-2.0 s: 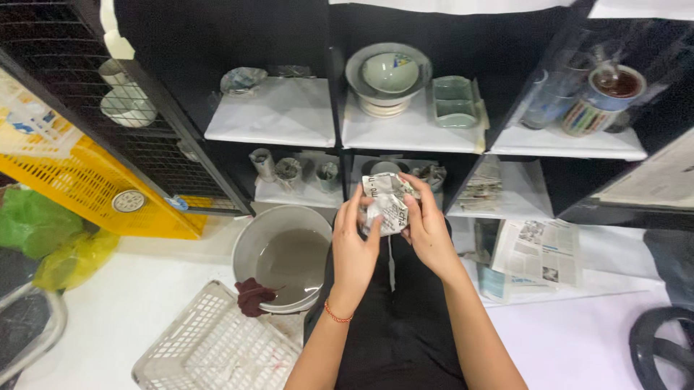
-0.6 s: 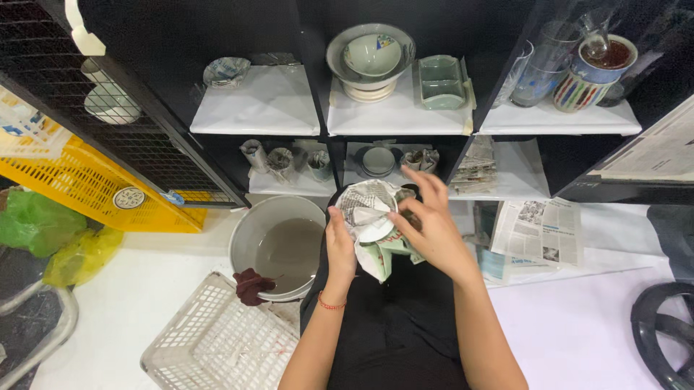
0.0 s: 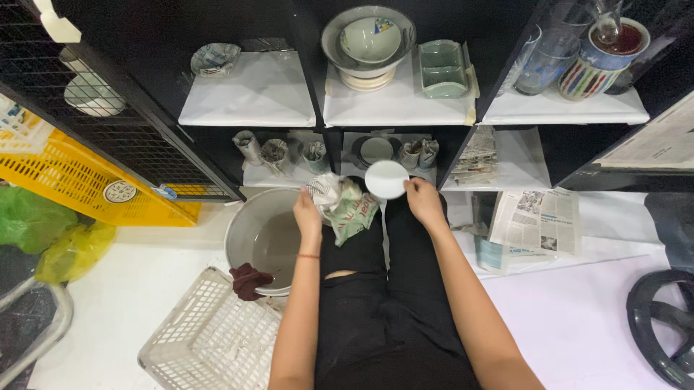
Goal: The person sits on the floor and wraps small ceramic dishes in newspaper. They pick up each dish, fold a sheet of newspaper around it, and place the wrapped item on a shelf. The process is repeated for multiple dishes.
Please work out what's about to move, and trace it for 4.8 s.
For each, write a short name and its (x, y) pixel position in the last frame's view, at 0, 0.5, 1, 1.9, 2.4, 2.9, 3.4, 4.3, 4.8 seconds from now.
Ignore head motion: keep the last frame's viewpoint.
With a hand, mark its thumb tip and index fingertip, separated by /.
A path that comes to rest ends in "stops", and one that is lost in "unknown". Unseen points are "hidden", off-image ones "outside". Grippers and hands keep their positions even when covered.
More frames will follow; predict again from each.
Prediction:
small white ceramic dish: (386, 179) (378, 148) (377, 151) stops
newspaper sheet with green patch and red lettering: (342, 206) (369, 220) (367, 222) (395, 236) (402, 241) (401, 263) (388, 256) (379, 248) (374, 251)
left hand: (307, 190)/(317, 191) (374, 176)/(366, 156) (378, 175)/(367, 164) (357, 213)/(357, 196) (364, 228)/(358, 196) (369, 236)/(373, 235) (350, 245)/(345, 251) (325, 232)/(324, 236) (326, 215)/(324, 228)
right hand: (405, 181)/(405, 189) (381, 151)/(379, 163) (384, 154)/(387, 167) (437, 213)/(426, 210) (440, 229)/(436, 209) (442, 256)/(450, 262) (447, 241)/(452, 233) (428, 247)/(428, 248) (434, 255)/(431, 256)

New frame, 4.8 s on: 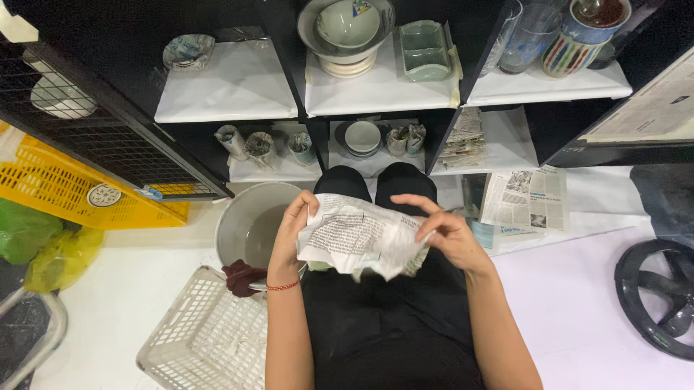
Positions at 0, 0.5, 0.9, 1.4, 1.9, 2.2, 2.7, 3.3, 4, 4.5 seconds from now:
newspaper sheet with green patch and red lettering: (362, 237) (363, 262) (367, 213) (378, 202) (379, 198) (384, 204) (382, 206) (390, 204) (399, 216) (369, 211)
left hand: (312, 203)/(310, 217) (336, 232)/(322, 221) (328, 195)/(323, 185) (350, 205)/(333, 162) (343, 216)/(321, 165) (349, 218)/(324, 166) (346, 222)/(318, 164) (366, 236)/(365, 194) (366, 237)/(343, 171) (339, 212)/(364, 206)
right hand: (422, 238)/(419, 239) (420, 273)/(415, 275) (404, 224)/(420, 221) (423, 201)/(418, 189) (416, 229)/(433, 195) (434, 220)/(416, 197) (416, 222)/(408, 215) (431, 214)/(422, 215) (430, 223)/(456, 182) (393, 252)/(387, 247)

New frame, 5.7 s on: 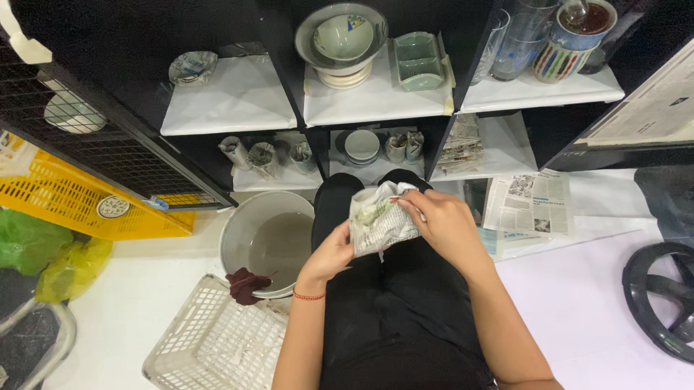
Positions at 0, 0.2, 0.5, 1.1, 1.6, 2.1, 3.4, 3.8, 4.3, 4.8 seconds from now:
newspaper sheet with green patch and red lettering: (384, 219) (388, 224) (389, 222) (428, 218) (519, 176) (467, 139) (455, 136) stops
newspaper sheet with blue print: (192, 68) (192, 68) (192, 68) (192, 68) (192, 68) (192, 68) (192, 68) (192, 68) (191, 64) (204, 90)
left hand: (373, 237)/(380, 212) (374, 241)/(387, 215) (365, 232)/(379, 214) (408, 197)/(399, 202) (457, 165)/(451, 162) (460, 148)/(450, 124) (378, 167)/(386, 161) (236, 124)/(243, 114) (206, 80)/(194, 78) (198, 104)/(186, 95)
right hand: (399, 204)/(403, 199) (400, 199)/(408, 199) (408, 194)/(422, 195) (441, 212)/(446, 203) (532, 180)/(529, 178) (481, 133)/(495, 121) (393, 174)/(386, 157) (297, 152)/(279, 134) (220, 108)/(215, 98) (223, 121)/(236, 95)

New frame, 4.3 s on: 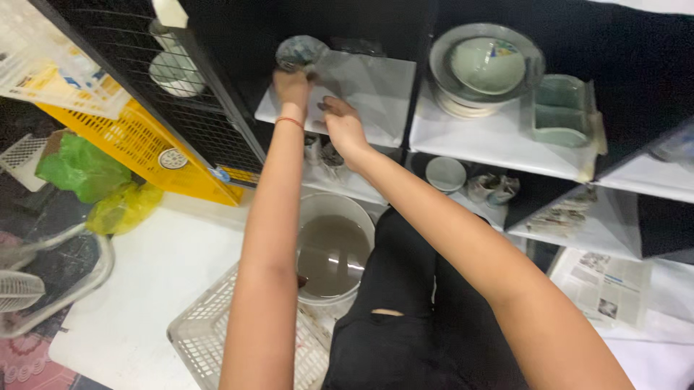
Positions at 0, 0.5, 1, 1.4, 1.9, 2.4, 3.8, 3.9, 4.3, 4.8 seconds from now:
newspaper sheet with blue print: (301, 53) (325, 94) (431, 231) (468, 255) (481, 254) (518, 261) (480, 252) (461, 246) (450, 240) (453, 236)
small white ceramic dish: hidden hidden hidden hidden hidden hidden (504, 248) (500, 242) (453, 192) (454, 175)
left hand: (310, 72)/(299, 67) (309, 104)/(298, 91) (389, 214)/(399, 198) (417, 231)/(454, 221) (451, 251)/(453, 227) (507, 299)/(481, 235) (443, 238)/(440, 238) (429, 233)/(424, 231) (431, 221)/(433, 222) (438, 208)/(436, 208)
right hand: (328, 113)/(324, 99) (340, 136)/(357, 108) (439, 251)/(449, 232) (518, 256)/(523, 253) (520, 269)/(520, 256) (537, 264)/(546, 253) (525, 246)/(527, 246) (519, 241)/(519, 241) (460, 194)/(458, 201) (457, 173)/(457, 183)

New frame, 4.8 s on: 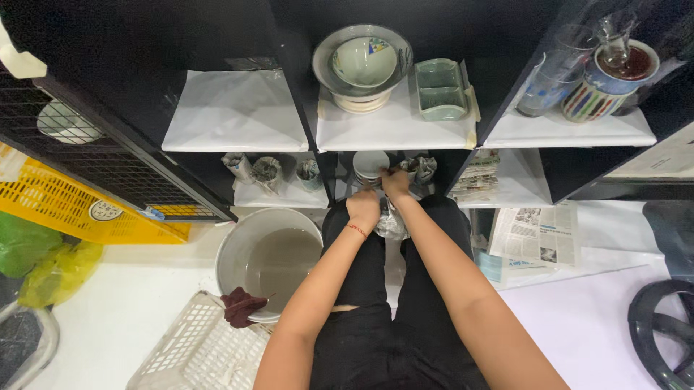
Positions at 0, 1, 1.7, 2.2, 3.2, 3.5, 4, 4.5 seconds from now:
newspaper sheet with blue print: (389, 220) (384, 217) (396, 234) (388, 226) (412, 230) (442, 238) (480, 264) (472, 271)
left hand: (371, 197)/(370, 197) (350, 216)/(356, 207) (387, 234)/(363, 207) (342, 223)/(352, 216) (403, 263)/(398, 242) (402, 272)/(410, 268) (435, 302)/(437, 292) (433, 311)/(427, 302)
right hand: (374, 160)/(378, 170) (390, 234)/(412, 205) (430, 218)/(432, 217) (431, 217)/(431, 218) (440, 217)/(440, 214) (476, 234)/(477, 234) (516, 267)/(524, 262) (505, 309)/(488, 269)

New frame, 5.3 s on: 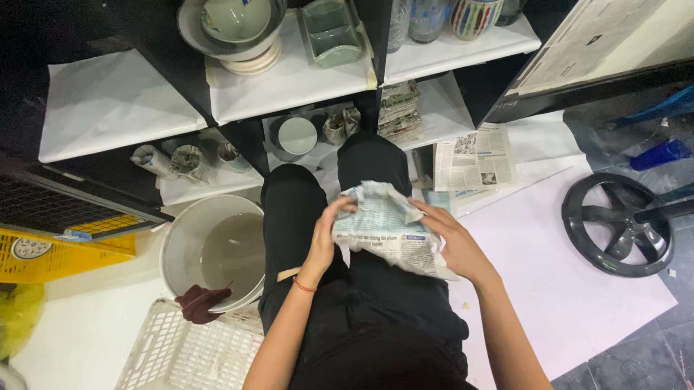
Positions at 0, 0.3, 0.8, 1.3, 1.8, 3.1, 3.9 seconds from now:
newspaper sheet with blue print: (388, 227) (387, 219) (400, 219) (399, 224) (395, 221) (388, 215) (392, 224)
left hand: (340, 213)/(358, 202) (366, 231)/(367, 195) (371, 198)/(374, 185) (367, 202)/(364, 177) (360, 217)/(358, 185) (369, 250)/(369, 228) (375, 237)/(349, 204)
right hand: (413, 252)/(410, 218) (414, 260)/(414, 221) (432, 220)/(421, 219) (430, 219)/(428, 192) (453, 225)/(430, 223) (428, 238)/(420, 227) (417, 236)/(425, 213)

